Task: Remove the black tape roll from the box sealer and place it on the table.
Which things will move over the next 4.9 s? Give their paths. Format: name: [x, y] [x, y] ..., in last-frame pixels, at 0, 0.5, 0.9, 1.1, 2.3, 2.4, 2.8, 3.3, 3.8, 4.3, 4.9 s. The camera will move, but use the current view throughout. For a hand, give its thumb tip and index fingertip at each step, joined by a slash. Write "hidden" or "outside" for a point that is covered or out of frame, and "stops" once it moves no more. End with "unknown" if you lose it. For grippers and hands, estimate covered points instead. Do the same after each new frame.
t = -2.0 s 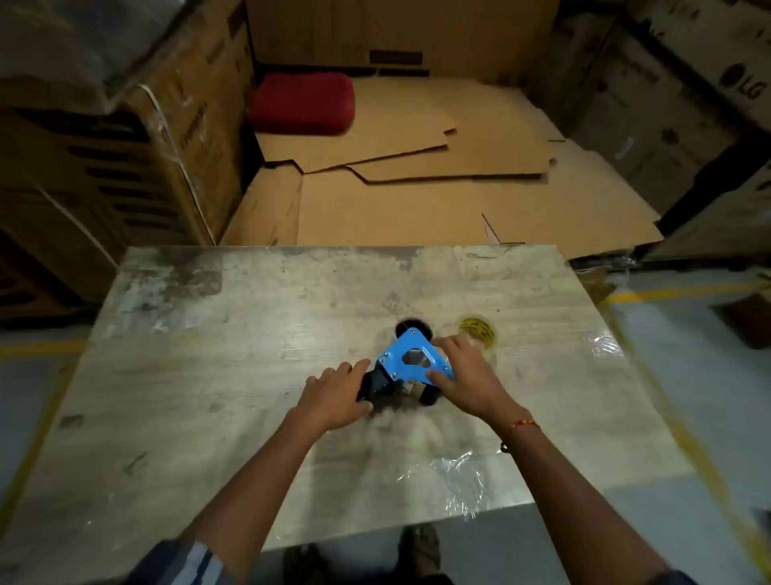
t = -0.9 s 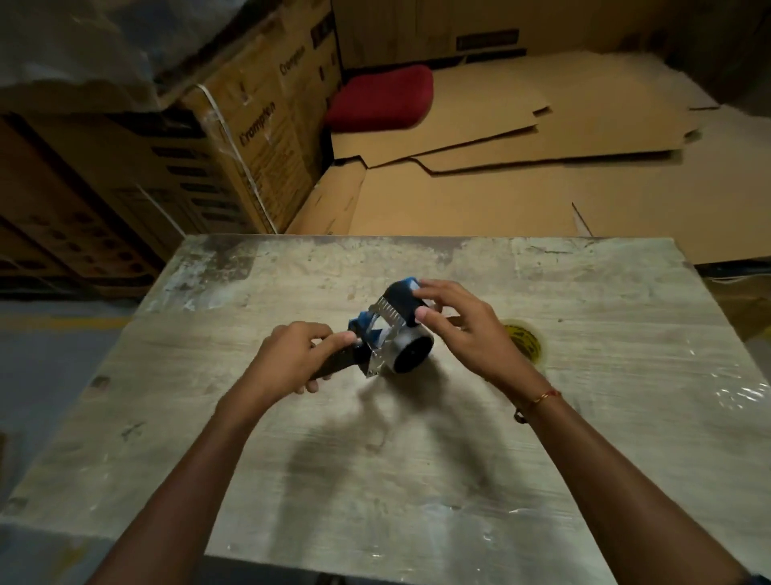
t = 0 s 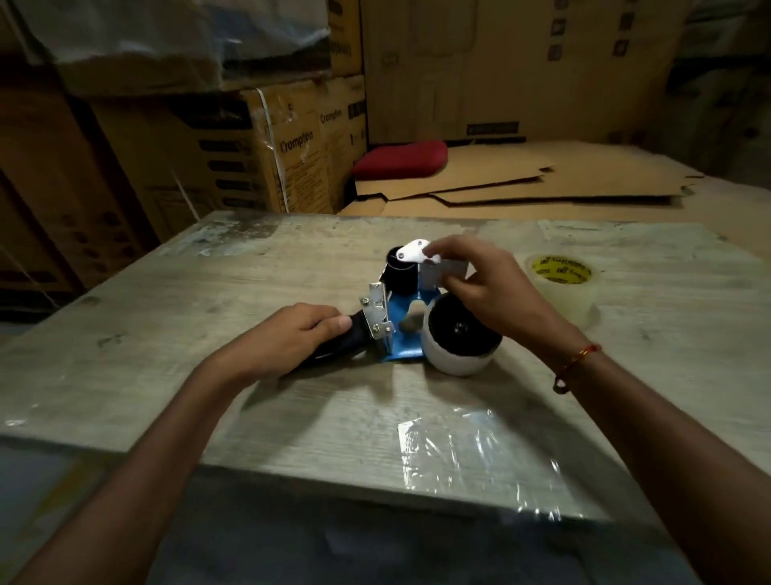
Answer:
blue tape dispenser with black handle: [395, 321] [401, 329] [404, 333] [408, 340] [396, 322] [395, 320] [395, 320] [392, 319] stops
white empty tape core: [460, 337] [462, 356] [465, 356] [466, 357] [430, 371] [430, 371] [428, 370] [427, 369] stops
left hand: [348, 319]/[342, 346] [343, 332]/[357, 332] [358, 331]/[356, 325] [368, 326]/[357, 322] [373, 331]/[378, 302] [424, 390]/[423, 346] [407, 387]/[411, 362] [392, 333]/[394, 341] [394, 331]/[384, 365] [428, 418]/[409, 326] [433, 421]/[408, 338]
right hand: [447, 276]/[427, 252] [481, 295]/[469, 238] [477, 314]/[481, 274] [468, 370]/[480, 294] [430, 397]/[443, 315] [430, 402]/[440, 322] [430, 398]/[459, 340] [460, 340]/[464, 374] [456, 338]/[458, 364] [404, 406]/[434, 297] [410, 395]/[438, 306]

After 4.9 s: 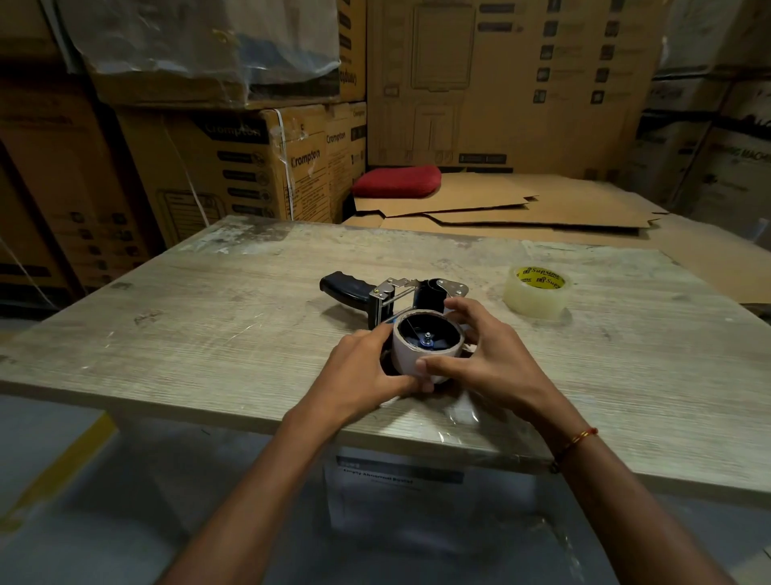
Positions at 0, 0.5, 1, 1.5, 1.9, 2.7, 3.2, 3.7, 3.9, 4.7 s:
left hand: [435, 385]/[415, 322] [436, 382]/[410, 323] [433, 379]/[408, 327] [422, 379]/[406, 325] [424, 376]/[407, 327] [437, 380]/[414, 318] [428, 371]/[418, 305] [433, 367]/[422, 307] [432, 367]/[416, 306] [431, 360]/[415, 298]
right hand: [417, 365]/[440, 297] [420, 367]/[442, 303] [406, 361]/[435, 293] [412, 370]/[432, 303] [413, 365]/[433, 307] [432, 370]/[439, 320] [427, 373]/[436, 319] [437, 367]/[444, 317] [436, 367]/[444, 316] [437, 360]/[446, 313]

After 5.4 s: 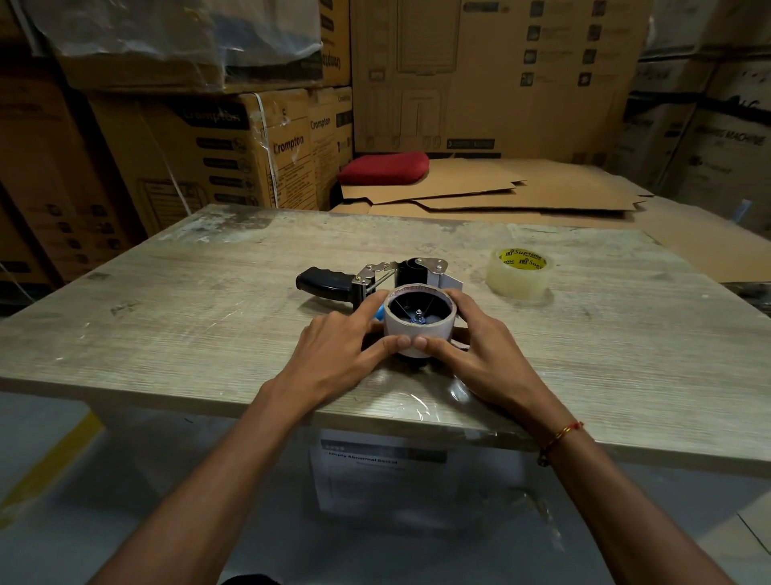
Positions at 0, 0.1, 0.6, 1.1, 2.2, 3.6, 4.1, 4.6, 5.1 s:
blue tape dispenser with black handle: [381, 287] [382, 287] [380, 287] [384, 287] [384, 292] [380, 295] [378, 297] [383, 300] [348, 273]
white empty tape core: [419, 320] [420, 319] [420, 317] [417, 325] [414, 328] [415, 323] [422, 311] [443, 296] [488, 302]
left hand: [408, 334]/[393, 279] [409, 330]/[394, 280] [410, 326]/[395, 277] [407, 346]/[394, 283] [416, 368]/[386, 290] [415, 370]/[387, 323] [414, 371]/[388, 324] [427, 366]/[404, 294] [378, 316]/[352, 262]
right hand: [416, 338]/[427, 292] [417, 335]/[428, 291] [417, 332]/[428, 288] [407, 349]/[425, 291] [396, 357]/[413, 289] [402, 350]/[417, 284] [416, 325]/[428, 279] [449, 303]/[449, 272] [499, 295]/[493, 287]

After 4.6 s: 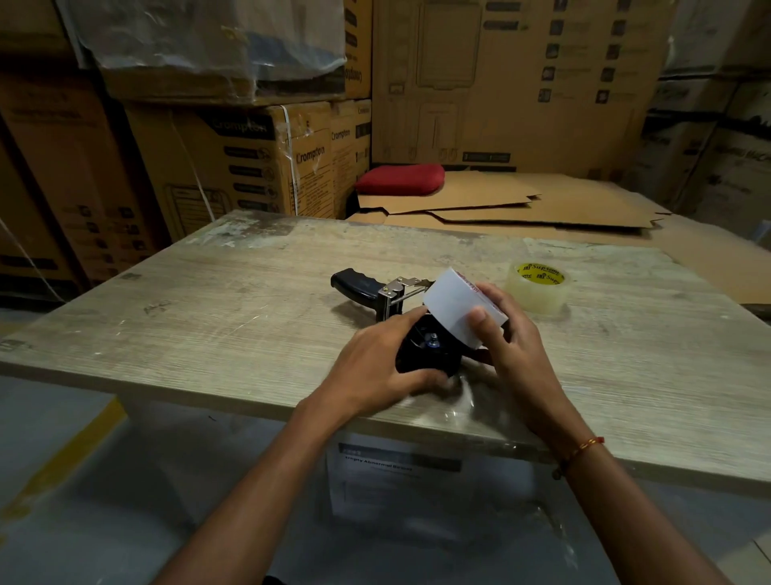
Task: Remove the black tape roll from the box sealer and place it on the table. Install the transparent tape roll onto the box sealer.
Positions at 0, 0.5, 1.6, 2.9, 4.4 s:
blue tape dispenser with black handle: [405, 309] [369, 281] [353, 279] stops
white empty tape core: [465, 308] [512, 316] [473, 328] [475, 328] [569, 338]
left hand: [448, 375]/[427, 305] [399, 324]/[375, 271] [432, 320]/[455, 319] [446, 323]/[452, 303] [495, 300]/[494, 293]
right hand: [473, 314]/[472, 285] [522, 309]/[514, 300] [466, 368]/[492, 296] [466, 363]/[492, 299] [537, 297]/[546, 283]

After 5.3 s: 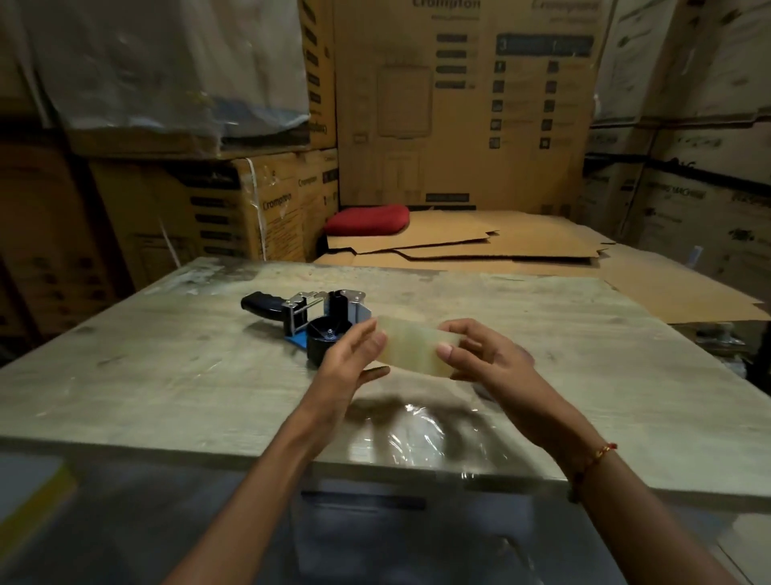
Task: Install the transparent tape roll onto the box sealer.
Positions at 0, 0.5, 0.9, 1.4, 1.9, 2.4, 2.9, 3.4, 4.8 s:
transparent tape roll with yellow core: [417, 347] [419, 368] [408, 349] [412, 358] [411, 357] [411, 358] [412, 355] [412, 368] [421, 368]
left hand: [386, 333]/[387, 322] [406, 369]/[416, 363] [390, 346]/[409, 347] [403, 360]/[402, 339] [405, 361]/[411, 331] [400, 360]/[405, 331] [417, 345]/[409, 317] [422, 339]/[422, 337] [389, 334]/[392, 344]
right hand: [437, 346]/[435, 336] [450, 324]/[438, 333] [426, 348]/[436, 316] [425, 360]/[424, 344] [427, 343]/[422, 334] [429, 350]/[436, 337] [423, 367]/[427, 338] [419, 372]/[422, 336] [430, 355]/[428, 377]

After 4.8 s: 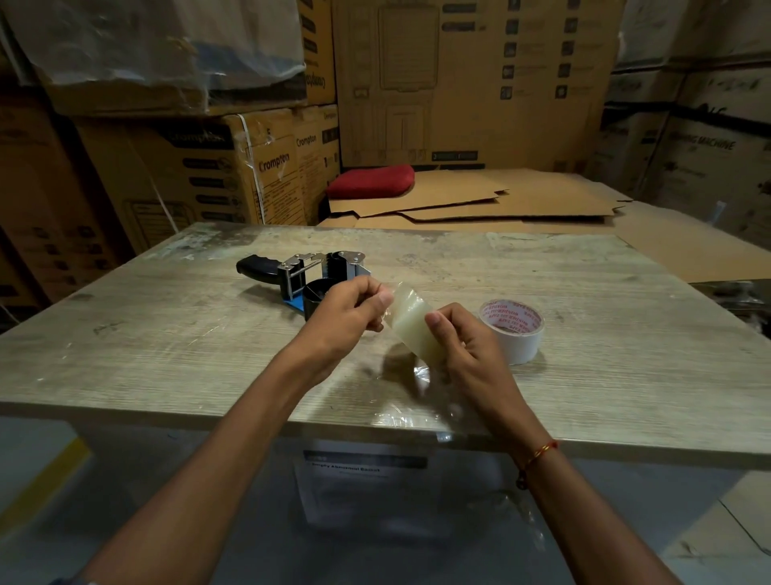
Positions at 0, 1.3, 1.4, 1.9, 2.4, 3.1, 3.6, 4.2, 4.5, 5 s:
blue tape dispenser with black handle: [310, 281] [310, 281] [310, 281] [310, 281] [310, 281] [310, 281] [307, 282] [324, 315] stops
transparent tape roll with yellow core: [420, 328] [403, 327] [402, 325] [401, 330] [419, 348] [399, 350] [392, 306] [387, 294] [382, 300] [375, 312]
left hand: [387, 294]/[391, 305] [345, 300]/[347, 310] [334, 292]/[337, 303] [315, 297]/[327, 289] [347, 335]/[347, 330] [330, 333]/[322, 338] [326, 298]/[321, 303] [319, 303]/[319, 309] [306, 302]/[309, 311] [299, 315]/[299, 322]
right hand: [430, 315]/[428, 338] [405, 359]/[420, 322] [404, 358]/[418, 323] [404, 302]/[410, 279] [412, 309]/[411, 314] [379, 372]/[400, 298] [378, 323]/[410, 248] [379, 307]/[398, 243] [373, 317]/[391, 256] [371, 340]/[383, 270]

